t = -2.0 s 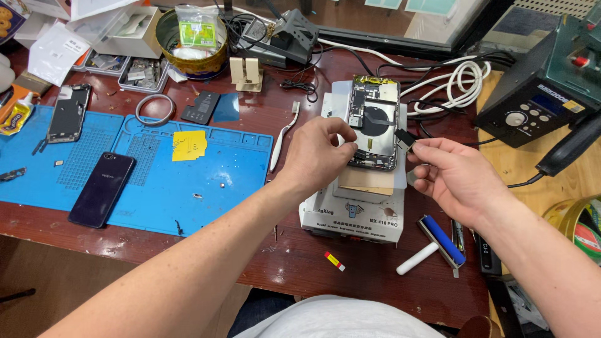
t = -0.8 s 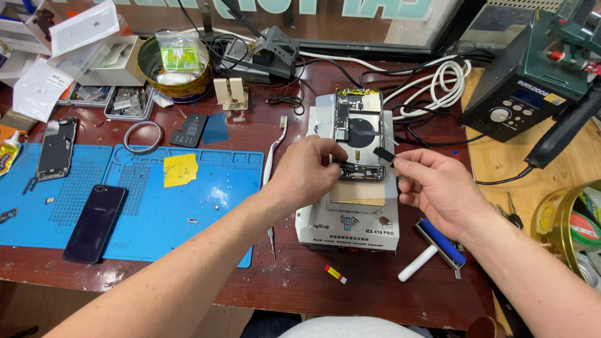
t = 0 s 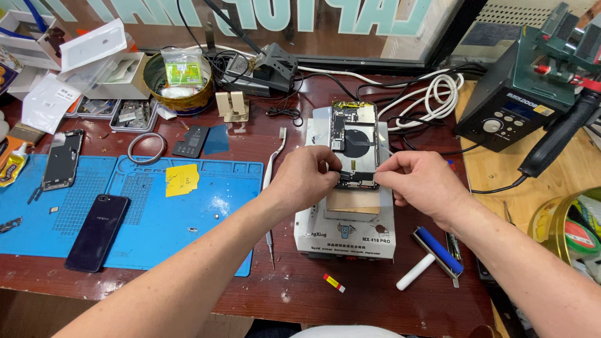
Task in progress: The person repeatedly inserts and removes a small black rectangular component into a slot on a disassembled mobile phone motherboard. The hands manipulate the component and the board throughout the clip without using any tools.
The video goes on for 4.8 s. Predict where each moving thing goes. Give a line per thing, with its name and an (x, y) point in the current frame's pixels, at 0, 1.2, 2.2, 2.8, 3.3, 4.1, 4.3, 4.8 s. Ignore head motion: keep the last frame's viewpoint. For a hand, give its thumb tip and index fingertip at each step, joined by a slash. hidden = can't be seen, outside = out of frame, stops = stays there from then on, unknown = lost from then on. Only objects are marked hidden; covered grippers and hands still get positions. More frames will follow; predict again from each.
left hand: (333, 177)/(336, 170) (343, 173)/(347, 173) (350, 170)/(350, 168) (353, 175)/(350, 169) (355, 178)/(353, 169) (355, 182)/(354, 173) stops
right hand: (377, 179)/(375, 180) (380, 180)/(382, 176) (377, 191)/(373, 177) (370, 191)/(370, 179) (373, 182)/(370, 178) stops

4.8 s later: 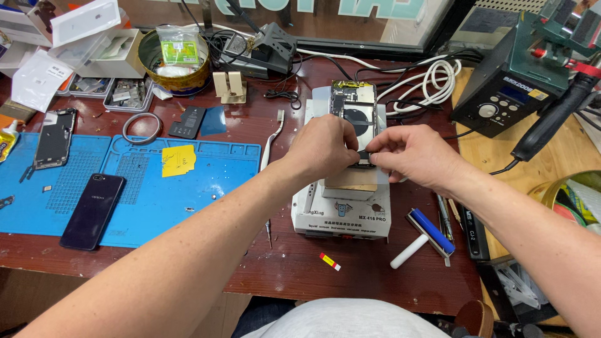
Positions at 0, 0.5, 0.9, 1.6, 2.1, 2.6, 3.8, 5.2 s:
left hand: (353, 157)/(352, 151) (344, 166)/(349, 150) (340, 170)/(346, 148) (333, 149)/(340, 144) (336, 158)/(347, 151) (345, 159)/(347, 153) (354, 163)/(346, 156) (353, 155)/(352, 153)

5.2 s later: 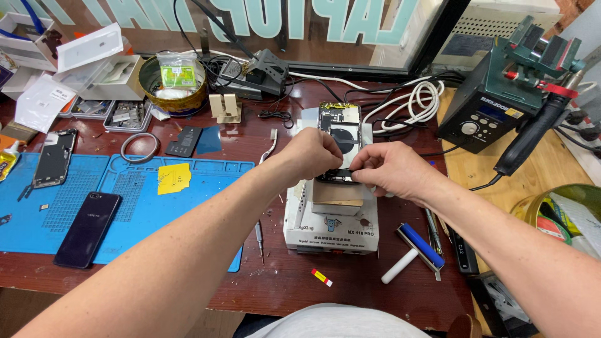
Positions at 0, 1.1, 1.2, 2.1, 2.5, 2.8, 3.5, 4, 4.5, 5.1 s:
left hand: (340, 165)/(339, 164) (322, 164)/(325, 166) (324, 166)/(324, 166) (326, 162)/(320, 163) (322, 165)/(326, 163) (342, 163)/(339, 158) (341, 178)/(333, 169) stops

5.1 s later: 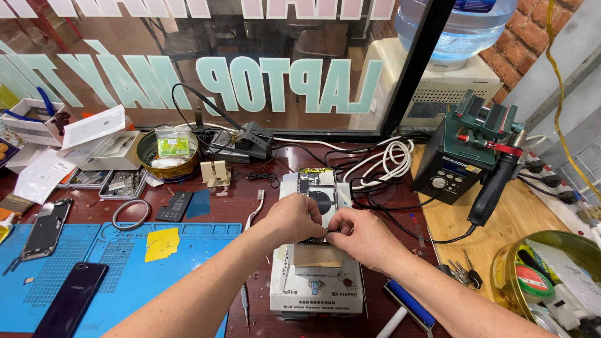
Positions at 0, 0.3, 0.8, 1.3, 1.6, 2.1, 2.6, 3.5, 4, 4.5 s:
left hand: (322, 237)/(314, 229) (323, 238)/(314, 229) (321, 238)/(313, 229) (322, 237)/(314, 229) (321, 237)/(313, 229) (322, 236)/(314, 227) (320, 227)/(320, 226) (321, 236)/(318, 227) (313, 223)/(322, 226) (318, 231)/(319, 229)

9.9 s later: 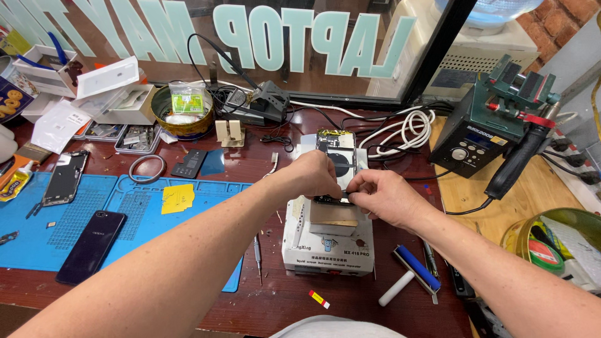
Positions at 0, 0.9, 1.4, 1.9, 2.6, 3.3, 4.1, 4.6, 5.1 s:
small black rectangular phone component: (345, 193) (347, 190) (344, 189) (343, 190) (347, 187) (369, 171) (362, 183) (367, 177) (365, 178)
left hand: (340, 198)/(329, 191) (338, 192)/(330, 186) (329, 183)/(332, 184) (326, 200)/(321, 183) (329, 198)/(324, 181) (327, 186)/(325, 183) (336, 184)/(330, 183) stops
right hand: (350, 199)/(349, 198) (363, 189)/(353, 184) (357, 196)/(352, 188) (355, 198)/(356, 188) (358, 193)/(358, 182) (379, 176)/(378, 171) (373, 189)/(373, 185) (378, 182)/(376, 179) (376, 184)/(374, 181)

